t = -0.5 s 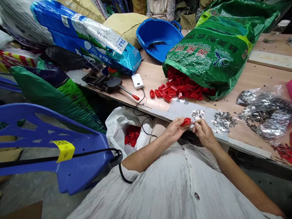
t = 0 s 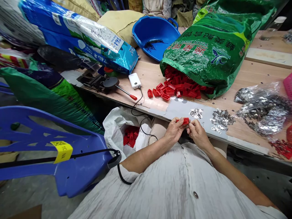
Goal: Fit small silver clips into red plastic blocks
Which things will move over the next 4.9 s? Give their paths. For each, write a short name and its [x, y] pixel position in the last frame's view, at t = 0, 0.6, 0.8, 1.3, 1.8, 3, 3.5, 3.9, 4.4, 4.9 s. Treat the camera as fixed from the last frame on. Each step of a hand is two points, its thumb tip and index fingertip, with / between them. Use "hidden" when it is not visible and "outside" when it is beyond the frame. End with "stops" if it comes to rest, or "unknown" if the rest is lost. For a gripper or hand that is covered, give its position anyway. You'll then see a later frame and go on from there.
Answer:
red plastic block: [185, 122] [164, 116] [141, 120] hidden hidden hidden hidden hidden hidden hidden
red plastic block: hidden hidden hidden hidden hidden [184, 118] [188, 122] [188, 123] [191, 127] [191, 130]
small yellow-handled metal pick: hidden hidden hidden hidden hidden hidden hidden hidden [202, 120] [203, 127]
left hand: [184, 119]/[179, 123] [167, 116]/[162, 115] [146, 121]/[143, 117] [140, 121]/[137, 118] [165, 103]/[166, 95] [190, 122]/[188, 117] [193, 125]/[192, 121] [194, 126]/[192, 120] [195, 129]/[195, 123] [197, 134]/[195, 127]
right hand: [189, 124]/[190, 128] [210, 121]/[209, 122] [218, 125]/[216, 126] [213, 128]/[212, 129] [213, 121]/[213, 121] [204, 121]/[203, 121] [195, 121]/[193, 122] [198, 122]/[194, 121] [194, 124]/[198, 124] [195, 129]/[197, 127]

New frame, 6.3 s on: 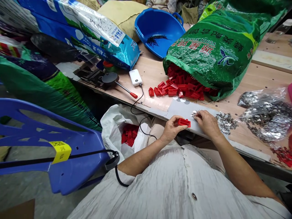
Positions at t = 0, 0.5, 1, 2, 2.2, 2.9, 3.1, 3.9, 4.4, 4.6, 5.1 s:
red plastic block: [184, 123] [186, 122] [189, 123] [187, 122] [186, 121] [187, 121] [188, 121] [190, 126] [191, 127] [186, 126] hidden
small yellow-handled metal pick: hidden hidden [203, 123] [198, 122] [196, 126] [192, 125] [191, 125] hidden hidden hidden hidden
left hand: [188, 127]/[183, 121] [190, 126]/[188, 115] [192, 128]/[191, 115] [191, 127]/[191, 118] [188, 126]/[192, 119] [188, 126]/[194, 121] [188, 126]/[194, 120] [189, 121]/[185, 125] [190, 122]/[189, 126] [186, 122]/[181, 125] [131, 132]/[132, 125]
right hand: [196, 117]/[196, 117] [195, 121]/[194, 121] [194, 124]/[197, 125] [199, 125]/[194, 120] [196, 127]/[194, 124] [195, 127]/[191, 127] [193, 127]/[190, 127] [195, 131]/[190, 122] [198, 127]/[192, 125] [206, 124]/[199, 121] [225, 132]/[223, 131]

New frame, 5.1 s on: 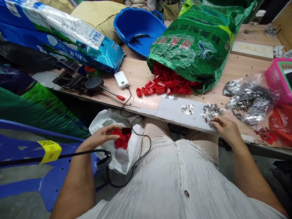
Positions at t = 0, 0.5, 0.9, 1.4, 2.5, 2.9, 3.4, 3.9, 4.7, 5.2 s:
red plastic block: hidden hidden hidden [167, 95] [179, 116] [180, 117] [182, 121] [183, 128] [174, 120] [173, 119]
small yellow-handled metal pick: hidden hidden hidden hidden hidden hidden [195, 116] [194, 123] hidden hidden
left hand: [121, 135]/[122, 128] [147, 112]/[147, 106] [168, 99]/[170, 91] [169, 98]/[166, 96] [180, 118]/[182, 114] [181, 119]/[182, 115] [183, 122]/[185, 118] [186, 131]/[186, 125] [176, 125]/[172, 117] [175, 123]/[171, 117]
right hand: [212, 122]/[212, 121] [212, 127]/[212, 127] [215, 126]/[215, 125] [215, 125]/[216, 123] [186, 116]/[185, 116] [188, 116]/[185, 116] [187, 118]/[190, 117] [188, 126]/[188, 122] [193, 115]/[192, 114] [188, 111]/[189, 111]

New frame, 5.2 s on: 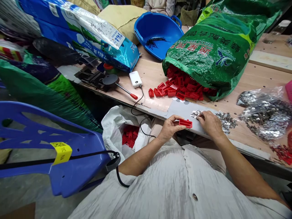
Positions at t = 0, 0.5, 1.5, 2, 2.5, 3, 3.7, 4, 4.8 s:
red plastic block: [185, 123] [186, 124] [185, 117] [187, 118] [187, 120] stops
small yellow-handled metal pick: hidden hidden hidden hidden hidden [205, 121] [200, 123] [198, 124] hidden
left hand: [187, 128]/[182, 121] [187, 128]/[183, 121] [188, 120]/[185, 112] [188, 120]/[188, 110] [190, 122]/[190, 112] [192, 123]/[192, 112] [192, 124]/[191, 114] [190, 125]/[192, 117] [189, 125]/[193, 119]
right hand: [199, 116]/[200, 117] [201, 118]/[200, 119] [200, 117]/[198, 116] [202, 117]/[201, 116] [199, 119]/[198, 117] [195, 120]/[197, 119] [201, 120]/[198, 119] [196, 125]/[194, 121] [193, 125]/[190, 125]

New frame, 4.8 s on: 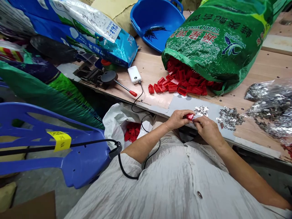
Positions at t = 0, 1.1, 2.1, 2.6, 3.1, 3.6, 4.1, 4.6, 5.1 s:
red plastic block: hidden hidden hidden hidden hidden hidden [192, 102] [197, 117] [197, 121]
small yellow-handled metal pick: hidden hidden hidden hidden hidden hidden [232, 123] [227, 122] [221, 121]
left hand: [191, 122]/[196, 115] [190, 117]/[191, 119] [132, 132]/[131, 124] [168, 105]/[170, 97] [180, 98]/[181, 90] [182, 93]/[184, 90] [193, 107]/[192, 100] [201, 119]/[201, 116] [200, 122]/[202, 119]
right hand: [196, 122]/[192, 122] [198, 126]/[193, 117] [221, 119]/[220, 119] [226, 121]/[225, 121] [221, 126]/[223, 127] [224, 126]/[223, 121] [222, 122]/[221, 120] [206, 117]/[206, 117] [206, 120]/[202, 119]

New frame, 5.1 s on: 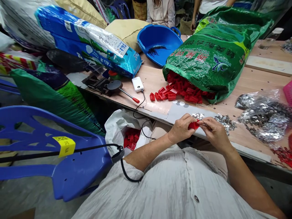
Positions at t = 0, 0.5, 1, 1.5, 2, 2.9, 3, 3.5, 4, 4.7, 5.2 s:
red plastic block: [193, 125] [195, 127] [196, 131] [196, 133] [191, 131] [182, 124] [183, 124] [186, 123] [183, 122] [183, 122] [187, 121]
small yellow-handled metal pick: [215, 125] [209, 124] [210, 127] [209, 130] [213, 130] hidden hidden hidden hidden hidden hidden
left hand: [196, 126]/[198, 123] [194, 129]/[198, 125] [199, 134]/[200, 129] [202, 141]/[200, 132] [193, 138]/[191, 130] [188, 129]/[183, 122] [188, 129]/[184, 122] [190, 129]/[186, 121] [188, 127]/[184, 119] [186, 125]/[186, 115] [189, 124]/[189, 113]
right hand: [201, 124]/[198, 124] [200, 125]/[202, 125] [201, 128]/[202, 126] [203, 133]/[202, 128] [204, 130]/[203, 127] [198, 122]/[198, 123] [198, 122]/[198, 124] [198, 123]/[198, 124] [202, 122]/[201, 122] [198, 121]/[198, 121] [197, 122]/[196, 123]

